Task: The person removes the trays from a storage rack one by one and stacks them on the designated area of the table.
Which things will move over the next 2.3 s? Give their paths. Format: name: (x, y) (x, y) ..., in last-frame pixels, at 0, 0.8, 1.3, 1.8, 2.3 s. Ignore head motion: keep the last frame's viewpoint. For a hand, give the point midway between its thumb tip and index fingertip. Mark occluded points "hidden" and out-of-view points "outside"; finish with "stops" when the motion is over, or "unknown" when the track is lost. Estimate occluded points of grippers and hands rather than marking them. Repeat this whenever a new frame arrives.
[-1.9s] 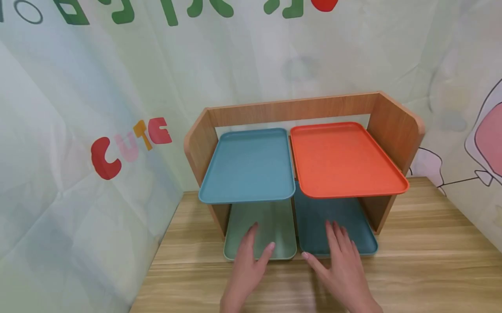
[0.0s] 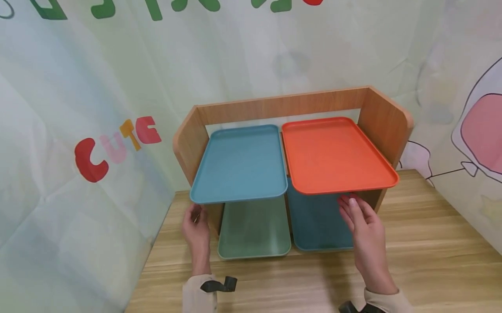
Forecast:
right hand: (339, 195) (341, 184) (341, 181) (343, 183) (350, 189)

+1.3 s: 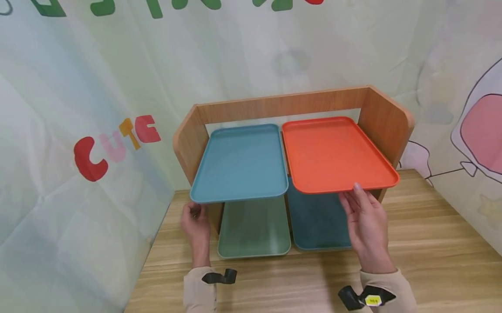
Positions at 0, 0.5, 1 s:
right hand: (342, 180) (344, 182) (351, 189)

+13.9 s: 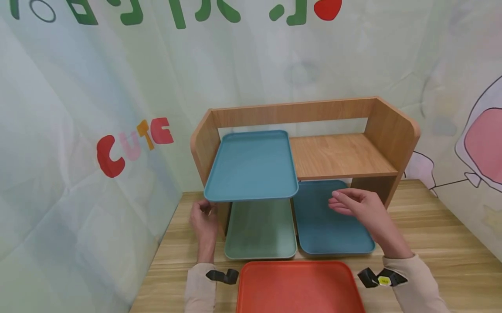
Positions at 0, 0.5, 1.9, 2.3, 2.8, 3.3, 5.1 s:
light blue tray: (253, 165) (253, 165) (254, 165) (257, 168) (265, 167) (275, 175) hidden
right hand: (322, 193) (300, 190) (285, 184) (295, 184) (310, 187) (329, 194) unknown

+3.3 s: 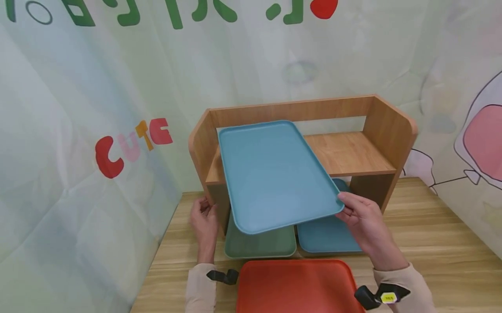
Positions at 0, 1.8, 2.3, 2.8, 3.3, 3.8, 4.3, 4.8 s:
light blue tray: (273, 175) hidden (288, 250) (288, 262) (291, 269) (307, 275) (314, 283) (315, 293)

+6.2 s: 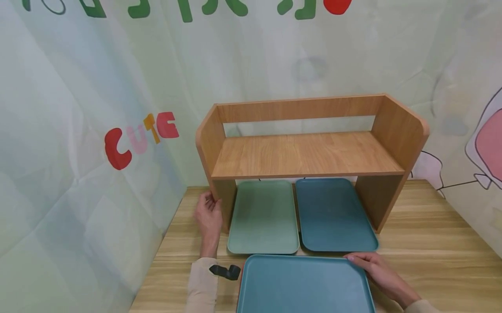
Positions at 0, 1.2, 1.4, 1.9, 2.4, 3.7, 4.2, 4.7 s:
right hand: (334, 256) (332, 255) (337, 257) (338, 258) (337, 257) (351, 254) (352, 251) (350, 249)

